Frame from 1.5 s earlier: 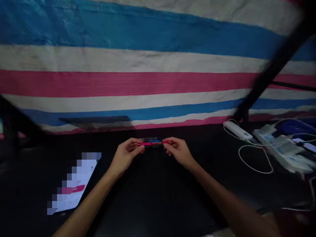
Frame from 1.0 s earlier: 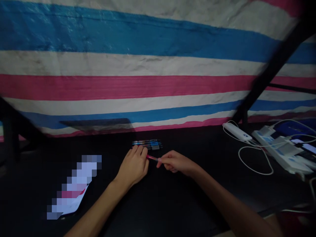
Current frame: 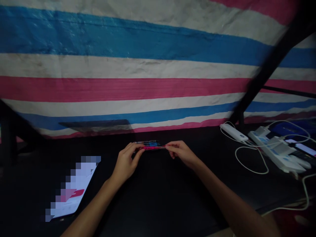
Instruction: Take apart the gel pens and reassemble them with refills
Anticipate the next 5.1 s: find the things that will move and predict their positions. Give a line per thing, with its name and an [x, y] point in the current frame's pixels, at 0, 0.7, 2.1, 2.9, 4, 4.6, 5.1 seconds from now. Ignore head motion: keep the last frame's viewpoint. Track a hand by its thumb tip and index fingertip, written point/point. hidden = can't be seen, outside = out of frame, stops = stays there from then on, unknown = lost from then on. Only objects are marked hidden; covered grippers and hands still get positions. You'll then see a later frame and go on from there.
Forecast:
pink gel pen: [155, 147] [155, 148] [154, 145] [154, 144] [149, 141] [155, 145] [155, 145]
left hand: [143, 151]/[145, 148] [140, 150]/[139, 161] [142, 148]/[141, 149] [139, 146]/[140, 150] [137, 145]/[137, 142] [143, 150]/[143, 148] [142, 149]/[142, 147]
right hand: [166, 147]/[165, 150] [166, 148]/[162, 146] [167, 142]/[165, 148] [167, 146]/[167, 143] [176, 137]/[175, 135] [169, 143]/[168, 141] [169, 142]/[169, 136]

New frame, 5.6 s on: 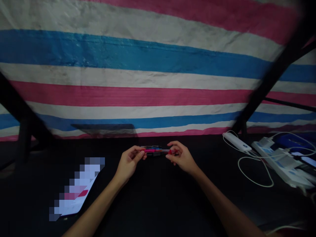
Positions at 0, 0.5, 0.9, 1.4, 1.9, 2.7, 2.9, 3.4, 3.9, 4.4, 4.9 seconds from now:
pink gel pen: [157, 151] [157, 152] [157, 152] [158, 154] [160, 155] [160, 157] [162, 158] [165, 154] [162, 155] [163, 155] [173, 157]
left hand: [146, 152]/[146, 152] [145, 152]/[146, 151] [145, 152]/[145, 151] [145, 152]/[145, 151] [149, 156]/[152, 162] [153, 163]/[153, 166] [153, 163]/[155, 163] [157, 159]/[160, 168] [156, 162]/[156, 169] [158, 164]/[158, 171] [165, 171]/[164, 168]
right hand: [167, 156]/[168, 147] [167, 154]/[167, 157] [168, 153]/[166, 158] [169, 150]/[167, 161] [170, 154]/[168, 150] [172, 148]/[172, 154] [171, 150]/[174, 155] [174, 145]/[170, 146] [171, 148]/[167, 150] [173, 146]/[169, 149] [180, 140]/[177, 148]

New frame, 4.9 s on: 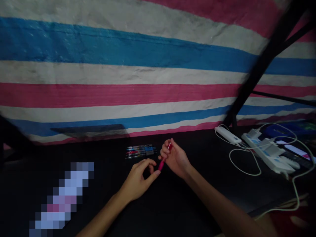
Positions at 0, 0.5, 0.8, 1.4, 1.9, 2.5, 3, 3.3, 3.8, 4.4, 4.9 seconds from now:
pink gel pen: [165, 156] [179, 151] [180, 152] [179, 157] [178, 159] [179, 158] [178, 156] [177, 149] [181, 157] [182, 158] hidden
left hand: [158, 171]/[157, 168] [146, 163]/[145, 167] [143, 160]/[141, 165] [144, 162]/[140, 169] [144, 162]/[140, 169] [144, 162]/[141, 169] [143, 161]/[143, 162] [140, 162]/[142, 156] [137, 161]/[140, 160] [139, 158]/[141, 156] [144, 159]/[144, 155]
right hand: [172, 138]/[169, 146] [186, 134]/[186, 145] [188, 134]/[188, 144] [179, 139]/[183, 146] [180, 136]/[180, 146] [178, 139]/[176, 144] [179, 136]/[176, 140] [172, 146]/[171, 142] [174, 153]/[175, 145] [178, 154]/[175, 148] [159, 157]/[158, 154]

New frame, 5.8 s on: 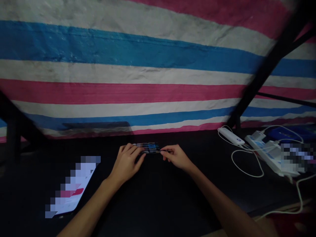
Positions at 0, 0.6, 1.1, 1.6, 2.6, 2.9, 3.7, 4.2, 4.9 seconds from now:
grey gel pen: [151, 152] [148, 160] [147, 160] [149, 154] [151, 148] [151, 149] [153, 146] stops
left hand: [145, 156]/[146, 151] [142, 155]/[136, 160] [141, 156]/[136, 161] [143, 156]/[142, 155] [142, 151]/[142, 146] [141, 150]/[141, 154] [142, 150]/[142, 147] stops
right hand: [161, 152]/[159, 153] [156, 159]/[155, 165] [155, 162]/[152, 163] [159, 155]/[156, 152] [165, 147]/[162, 148] [164, 148]/[162, 148] [165, 147]/[165, 146] [165, 147]/[165, 144] [167, 147]/[167, 143]

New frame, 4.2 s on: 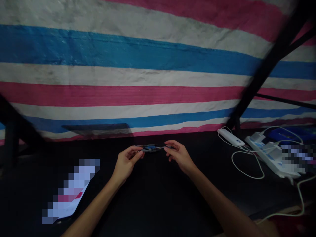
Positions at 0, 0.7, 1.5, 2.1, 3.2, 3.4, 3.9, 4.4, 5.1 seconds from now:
grey gel pen: [154, 149] [154, 149] [149, 146] [149, 146] [154, 150] stops
right hand: [165, 148]/[165, 145] [167, 149]/[167, 144] [176, 140]/[179, 135] [176, 142]/[178, 137] [165, 150]/[167, 145] [165, 147]/[165, 155] [163, 152]/[164, 153] [163, 151]/[162, 155] [162, 154]/[163, 145]

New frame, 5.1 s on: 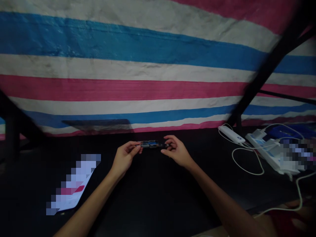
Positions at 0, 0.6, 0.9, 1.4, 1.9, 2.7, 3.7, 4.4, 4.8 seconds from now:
grey gel pen: [153, 146] [152, 146] [154, 148] [161, 153] [161, 152] [161, 150] [175, 155] [178, 156] [190, 146]
left hand: [142, 148]/[141, 145] [140, 147]/[140, 147] [142, 149]/[141, 148] [155, 160]/[159, 167] [155, 161]/[154, 170] [158, 160]/[158, 167] [160, 167]/[161, 163] [151, 157]/[152, 158] [145, 154]/[147, 150]
right hand: [163, 150]/[164, 142] [163, 151]/[161, 146] [165, 146]/[165, 154] [168, 143]/[165, 144] [167, 143]/[167, 147] [166, 144]/[161, 145] [186, 133]/[181, 146] [184, 133]/[183, 147] [201, 126]/[196, 137]

